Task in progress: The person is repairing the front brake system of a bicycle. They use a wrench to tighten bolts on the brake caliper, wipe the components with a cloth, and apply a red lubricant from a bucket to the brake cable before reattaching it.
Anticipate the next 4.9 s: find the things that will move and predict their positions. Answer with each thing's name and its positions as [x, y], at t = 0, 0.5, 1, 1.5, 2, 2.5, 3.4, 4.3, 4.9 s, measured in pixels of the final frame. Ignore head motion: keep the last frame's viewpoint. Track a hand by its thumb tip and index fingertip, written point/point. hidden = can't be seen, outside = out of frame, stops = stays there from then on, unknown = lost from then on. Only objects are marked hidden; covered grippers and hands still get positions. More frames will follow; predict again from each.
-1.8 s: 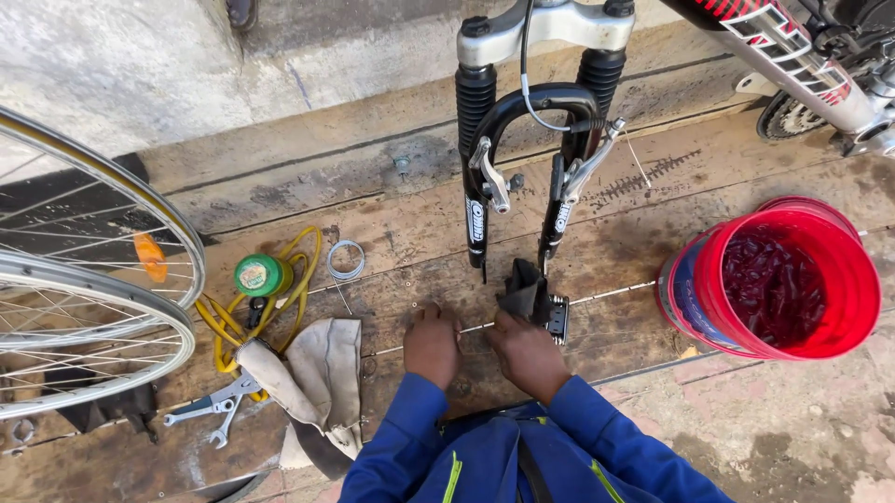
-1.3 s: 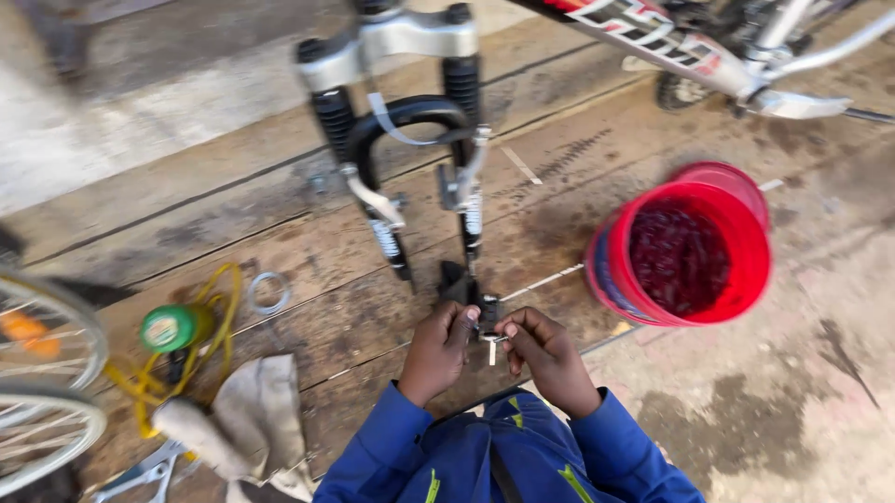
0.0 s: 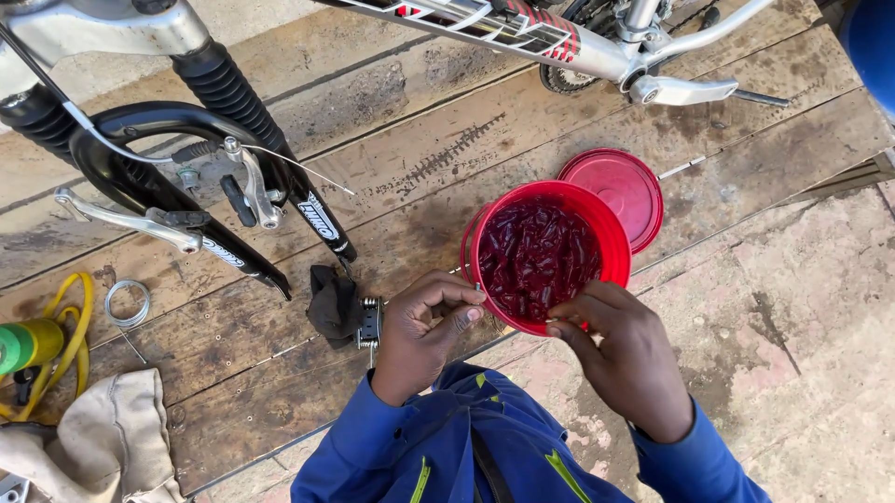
small metal bolt with blue thread: [478, 288] [482, 301] [473, 300] [459, 303] [443, 304] [434, 306] [410, 323] [515, 290] [471, 290]
small metal bolt: [545, 323] [502, 320] [505, 326] [514, 296] hidden hidden [508, 267] [540, 294] [551, 340]
left hand: [480, 308]/[484, 301] [485, 307]/[483, 299] [474, 307]/[476, 294] [460, 310]/[462, 297] [440, 307]/[447, 296] [432, 310]/[436, 298] [410, 326]/[415, 317] [505, 306]/[512, 286] [462, 304]/[469, 284]
right hand: [550, 325]/[555, 319] [506, 323]/[505, 314] [509, 326]/[517, 321] [519, 302]/[515, 288] [562, 247]/[561, 244] [550, 257]/[551, 260] [517, 278]/[511, 266] [548, 306]/[545, 310] [556, 340]/[551, 332]

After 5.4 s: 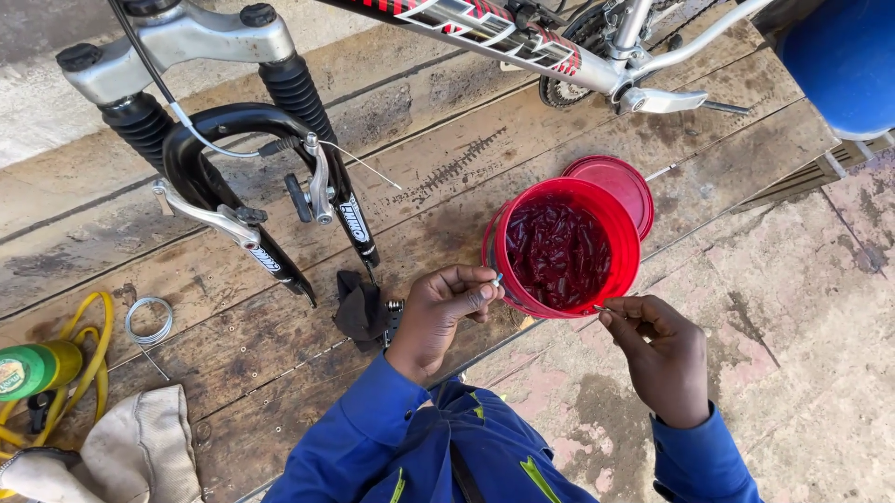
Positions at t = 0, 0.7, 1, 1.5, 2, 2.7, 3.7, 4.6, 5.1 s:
small metal bolt with blue thread: [496, 281] [535, 292] [553, 297] [583, 306] [585, 301] [590, 293] [586, 298] hidden hidden
small metal bolt: [598, 309] [621, 332] [620, 342] [623, 335] [619, 335] [620, 335] [614, 335] [620, 335] [613, 330]
left hand: [491, 291]/[495, 277] [575, 321]/[582, 318] [564, 319]/[587, 319] [576, 305]/[577, 307] [574, 307]/[589, 308] [577, 289]/[586, 282] [577, 298]/[583, 292] [581, 314]/[581, 306] [588, 303]/[583, 300]
right hand: [607, 316]/[607, 310] [626, 339]/[629, 332] [626, 350]/[628, 343] [629, 343]/[630, 337] [625, 344]/[625, 338] [627, 344]/[628, 338] [628, 345]/[623, 333] [634, 346]/[628, 334] [628, 339]/[623, 329]

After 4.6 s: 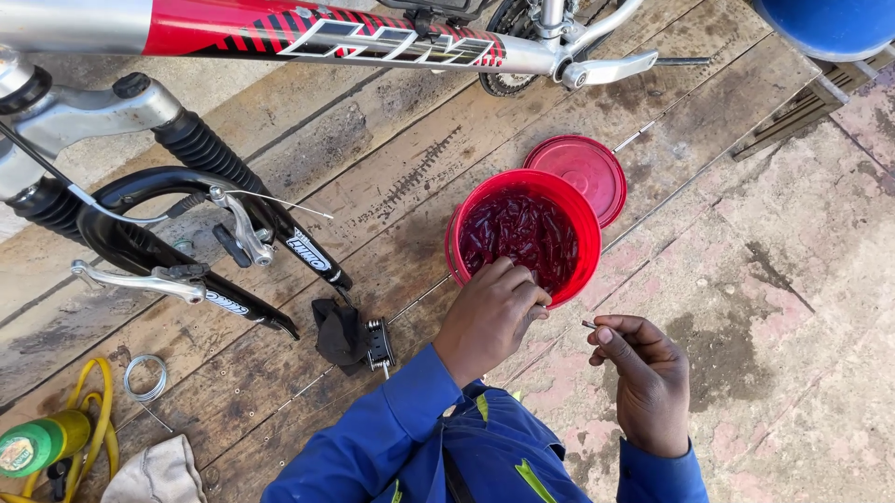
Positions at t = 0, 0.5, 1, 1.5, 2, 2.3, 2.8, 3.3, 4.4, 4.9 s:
small metal bolt with blue thread: hidden hidden hidden [505, 291] [318, 322] [226, 341] [191, 360] [176, 373] [232, 347] [236, 346]
small metal bolt: [589, 324] [581, 320] [586, 322] [566, 320] [407, 294] [262, 294] [247, 272] [250, 273] [537, 300] [535, 305]
left hand: [544, 309]/[544, 301] [544, 299]/[541, 296] [521, 290]/[520, 289] [493, 290]/[500, 280] [322, 328]/[317, 318] [228, 357]/[228, 353] [199, 376]/[194, 375] [184, 388]/[179, 385] [234, 364]/[230, 359] [239, 361]/[234, 356]
right hand: [603, 333]/[597, 322] [595, 327]/[591, 317] [600, 329]/[595, 317] [580, 328]/[575, 315] [414, 303]/[417, 293] [267, 303]/[269, 299] [254, 279]/[251, 271] [256, 281]/[258, 276] [544, 304]/[544, 298] [543, 311]/[539, 305]

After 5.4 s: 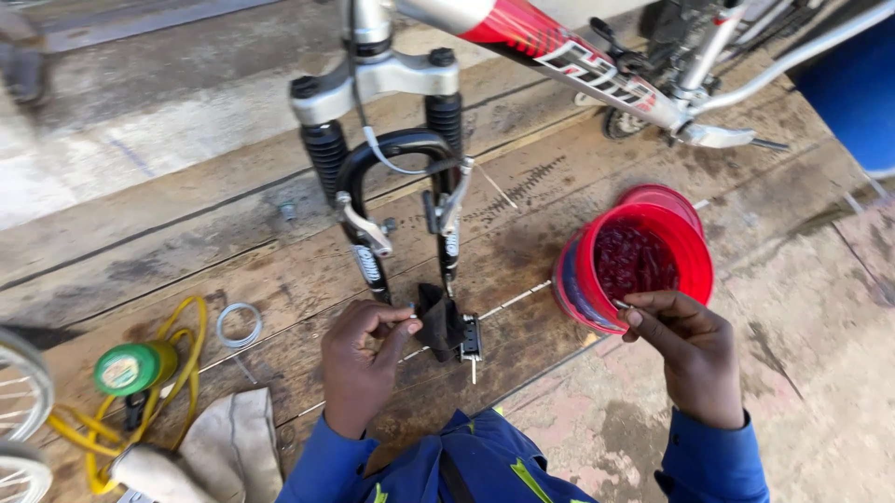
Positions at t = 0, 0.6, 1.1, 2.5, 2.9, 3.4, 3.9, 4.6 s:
small metal bolt with blue thread: [413, 310] [396, 309] [393, 304] [390, 305] [387, 303] [387, 304] [386, 298] [390, 286]
small metal bolt: [621, 305] [466, 245] [450, 240] [450, 231] [455, 240] stops
left hand: [415, 324]/[411, 319] [399, 325]/[396, 321] [400, 321]/[395, 318] [396, 323]/[391, 320] [392, 321]/[387, 319] [392, 322]/[388, 321] [390, 315]/[385, 309] [381, 304]/[387, 288]
right hand: [631, 318]/[630, 303] [469, 256]/[474, 252] [451, 248]/[458, 246] [454, 235]/[458, 267] [433, 242]/[462, 252] [453, 231]/[469, 273] [419, 283]/[418, 300] [400, 299]/[405, 292]

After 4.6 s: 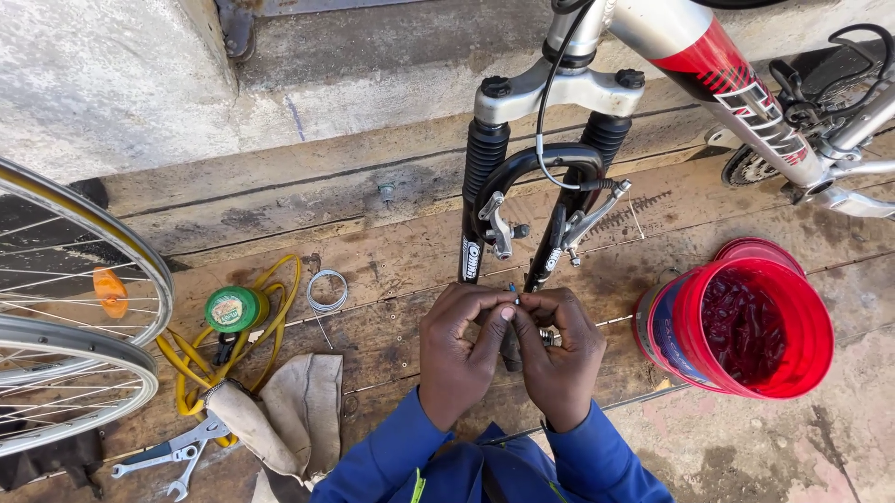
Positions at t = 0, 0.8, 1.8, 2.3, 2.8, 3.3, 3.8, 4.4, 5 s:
small metal bolt with blue thread: [513, 293] [506, 268] [504, 264] [507, 257] [503, 257] stops
left hand: [508, 310]/[513, 296] [481, 303]/[487, 301] [467, 308]/[473, 305] [468, 308]/[474, 305] [468, 310]/[474, 309] [468, 306]/[473, 306] stops
right hand: [516, 307]/[522, 302] [504, 277]/[509, 282] [504, 271]/[510, 276] [505, 265]/[518, 288] [500, 263]/[515, 288] [495, 268]/[510, 287] [492, 270]/[510, 288] [497, 262]/[516, 292] [487, 265]/[516, 307]

